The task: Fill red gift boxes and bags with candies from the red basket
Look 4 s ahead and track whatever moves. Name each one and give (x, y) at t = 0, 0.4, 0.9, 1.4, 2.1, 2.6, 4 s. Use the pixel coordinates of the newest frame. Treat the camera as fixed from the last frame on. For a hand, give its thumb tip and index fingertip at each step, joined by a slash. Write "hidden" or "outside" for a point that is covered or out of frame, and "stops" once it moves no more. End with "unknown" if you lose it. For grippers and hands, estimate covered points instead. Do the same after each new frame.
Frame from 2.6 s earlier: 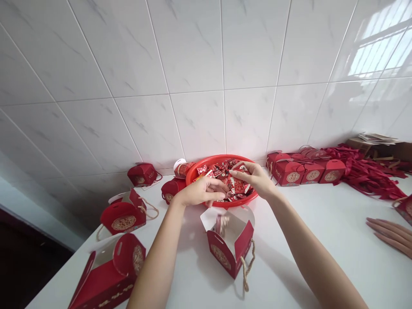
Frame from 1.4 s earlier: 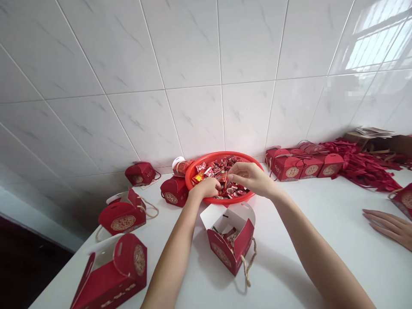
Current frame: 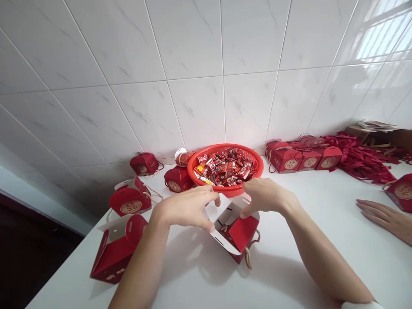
red gift box with rope handle: (234, 231) (241, 240) (239, 237) (229, 226) (228, 225) (226, 224) (258, 196)
left hand: (213, 230)/(217, 210) (233, 255)/(236, 241) (241, 247)/(245, 221) (231, 229)/(219, 214) (231, 229)/(219, 213) (229, 229)/(219, 212) (230, 173)/(229, 165)
right hand: (243, 217)/(250, 203) (247, 228)/(240, 215) (250, 234)/(245, 233) (248, 217)/(249, 219) (249, 227)/(248, 223) (250, 219)/(247, 211) (262, 155)/(265, 162)

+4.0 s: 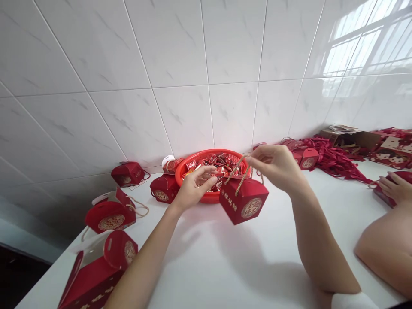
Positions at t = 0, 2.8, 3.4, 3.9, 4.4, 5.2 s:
red gift box with rope handle: (243, 198) (300, 166) stops
red gift box with slotted flaps: (100, 273) (149, 251) (209, 225) (210, 225) (211, 232) (207, 228)
left hand: (218, 178)/(217, 170) (141, 234)/(150, 227) (207, 212)/(212, 208) (195, 204)/(200, 212) (206, 215)/(195, 218) (183, 228)/(196, 203)
right hand: (246, 158)/(249, 165) (215, 174)/(212, 176) (212, 208)/(219, 215) (217, 202)/(224, 205) (228, 228)/(226, 210) (232, 206)/(236, 199)

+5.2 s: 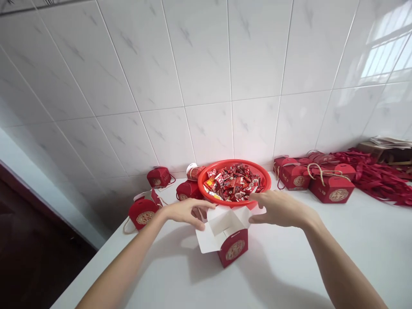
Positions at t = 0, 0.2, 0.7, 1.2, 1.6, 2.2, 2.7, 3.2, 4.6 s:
handful of wrapped candies: hidden hidden hidden (243, 182) (247, 175) stops
left hand: (204, 231)/(216, 210) (218, 187)/(220, 186) (233, 205)/(231, 202) (234, 200)/(237, 195) (232, 183)/(234, 176) (233, 181)/(234, 173) (236, 181)/(235, 174) (234, 198)/(241, 196) (234, 205)/(237, 206)
right hand: (252, 217)/(255, 210) (243, 188)/(243, 189) (239, 197)/(239, 191) (242, 178)/(245, 180) (248, 171)/(252, 174) (242, 172)/(246, 175) (243, 169)/(244, 171) (243, 176)/(243, 173) (241, 175)/(244, 175)

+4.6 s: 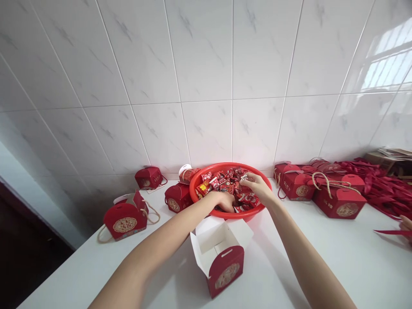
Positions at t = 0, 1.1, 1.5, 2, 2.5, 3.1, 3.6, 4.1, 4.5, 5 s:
handful of wrapped candies: (245, 179) (244, 179) (245, 178) (247, 176) (251, 174) (248, 178) (254, 174) stops
right hand: (239, 181)/(242, 181) (239, 183)/(241, 180) (240, 181)/(241, 179) (243, 178)/(243, 177) (245, 175)/(247, 175) (241, 180)/(243, 175) (245, 175)/(249, 173) unknown

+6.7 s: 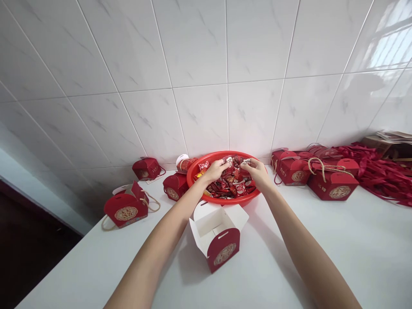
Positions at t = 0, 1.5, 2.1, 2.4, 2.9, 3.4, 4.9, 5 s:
left hand: (234, 163)/(229, 168) (232, 163)/(230, 149) (231, 175)/(236, 178) (231, 197)/(242, 194) (228, 176)/(234, 170) (227, 189)/(234, 189) (236, 198)/(246, 195) (236, 198)/(245, 196)
right hand: (240, 164)/(243, 165) (244, 162)/(246, 165) (245, 161)/(248, 164) (243, 160)/(245, 163) (248, 156)/(247, 155) (245, 159)/(245, 156) stops

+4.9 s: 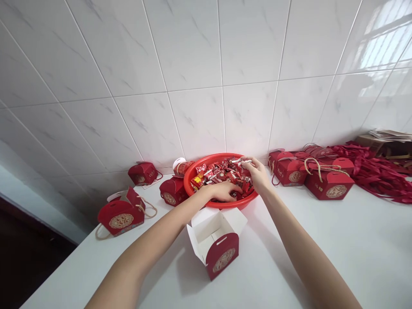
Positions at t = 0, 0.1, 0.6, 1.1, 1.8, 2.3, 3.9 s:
red gift box with slotted flaps: (216, 243) (216, 243) (216, 243) (216, 243) (216, 243) (218, 250) (210, 259)
handful of wrapped candies: (245, 162) (244, 162) (244, 163) (245, 161) (241, 164) (214, 202) (206, 261)
dark wrapped candy: hidden hidden (232, 193) (218, 178) (206, 250) hidden hidden
left hand: (234, 201)/(243, 198) (234, 201)/(243, 198) (231, 201)/(238, 202) (228, 187)/(228, 168) (198, 213)/(203, 213) (194, 235)/(203, 221) (193, 248)/(202, 230)
right hand: (241, 162)/(241, 160) (241, 162)/(241, 160) (241, 162)/(241, 159) (239, 161)/(240, 160) (235, 163)/(236, 161) (205, 211)/(204, 216) (208, 293)/(217, 264)

